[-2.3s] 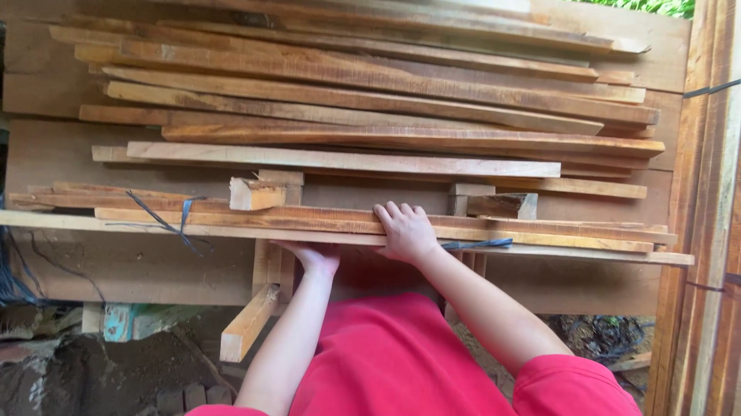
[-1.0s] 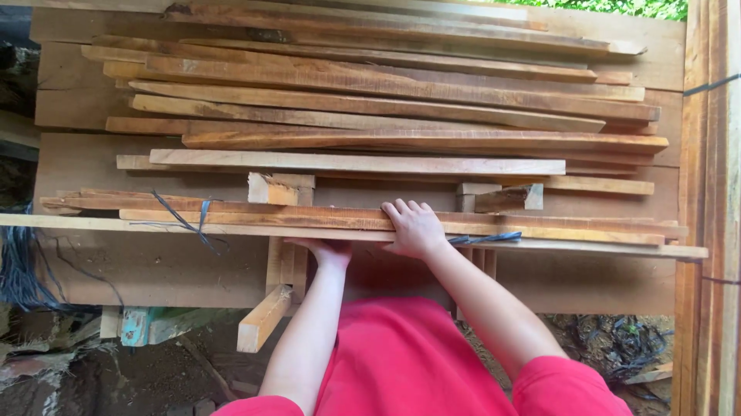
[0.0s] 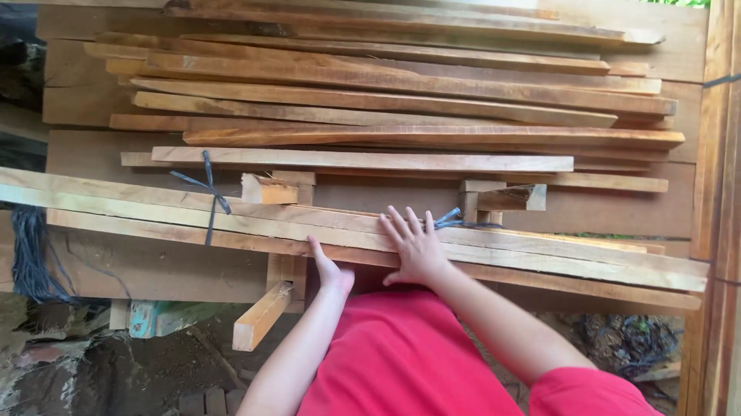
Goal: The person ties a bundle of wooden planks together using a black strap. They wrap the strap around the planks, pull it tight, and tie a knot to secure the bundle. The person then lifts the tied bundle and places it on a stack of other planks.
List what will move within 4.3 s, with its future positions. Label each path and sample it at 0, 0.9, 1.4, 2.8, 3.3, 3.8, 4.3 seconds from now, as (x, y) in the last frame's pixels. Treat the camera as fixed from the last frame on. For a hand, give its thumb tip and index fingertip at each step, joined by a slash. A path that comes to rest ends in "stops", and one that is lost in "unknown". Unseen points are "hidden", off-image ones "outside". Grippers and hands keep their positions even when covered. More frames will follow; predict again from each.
bundle of wooden planks tied with black straps: (353, 237) (357, 226) (352, 224) (342, 228) (341, 222) (347, 228) (409, 298)
left hand: (303, 233)/(326, 235) (281, 230)/(305, 233) (284, 226)/(304, 226) (274, 230)/(299, 226) (274, 229)/(299, 227) (264, 236)/(292, 232) (324, 312)/(348, 263)
right hand: (388, 285)/(382, 218) (402, 258)/(391, 200) (400, 257)/(391, 199) (404, 229)/(423, 218) (405, 225)/(423, 216) (424, 232)/(446, 219) (533, 317)/(546, 300)

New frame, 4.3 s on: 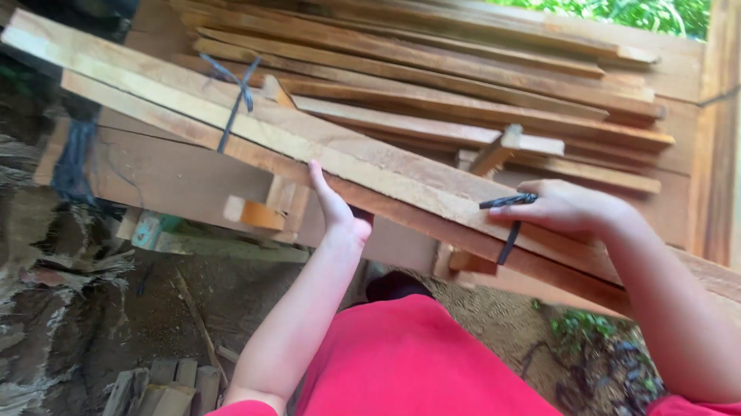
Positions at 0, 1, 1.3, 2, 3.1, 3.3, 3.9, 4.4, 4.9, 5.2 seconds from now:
bundle of wooden planks tied with black straps: (388, 185) outside outside outside outside outside outside outside outside outside
left hand: (310, 166)/(342, 156) (648, 211)/(610, 193) outside/(692, 219) outside outside outside outside outside outside outside
right hand: (497, 214)/(516, 219) outside outside outside outside outside outside outside outside outside

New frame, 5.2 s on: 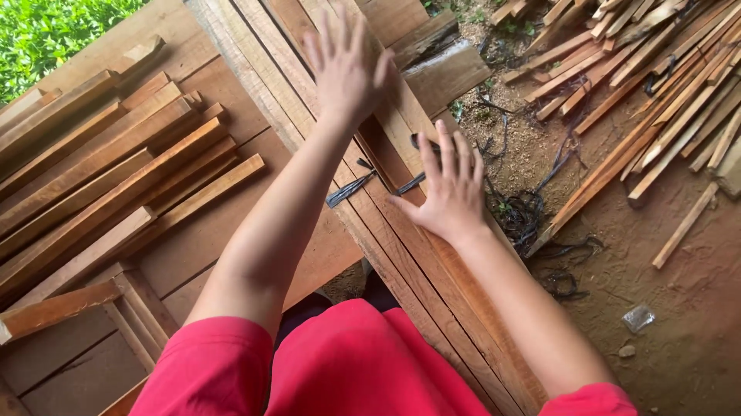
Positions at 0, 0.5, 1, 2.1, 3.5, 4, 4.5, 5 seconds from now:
left hand: (390, 51)/(357, 12) (385, 76)/(361, 33) (130, 189)/(101, 174) outside outside outside outside outside
right hand: (388, 198)/(425, 130) (396, 194)/(429, 132) (236, 230)/(234, 186) (19, 240)/(53, 223) (27, 236)/(53, 223) (23, 238)/(55, 225) outside/(17, 191) (23, 143)/(15, 119)

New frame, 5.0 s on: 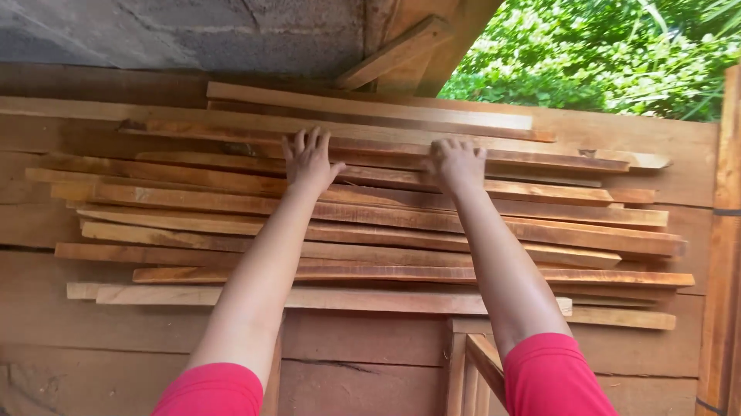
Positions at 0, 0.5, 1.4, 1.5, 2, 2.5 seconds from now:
long reddish-brown wooden plank: (380, 148) (398, 253) (376, 411) (376, 391) (377, 337) (368, 367)
left hand: (344, 163)/(328, 135) (322, 243)/(315, 221) (325, 407)/(314, 373) (323, 388)/(319, 359) (327, 333)/(329, 320) (347, 360)/(334, 341)
right hand: (427, 167)/(437, 144) (450, 273)/(451, 244) outside/(446, 381) (433, 398)/(437, 360) (414, 350)/(413, 326) (392, 365)/(407, 347)

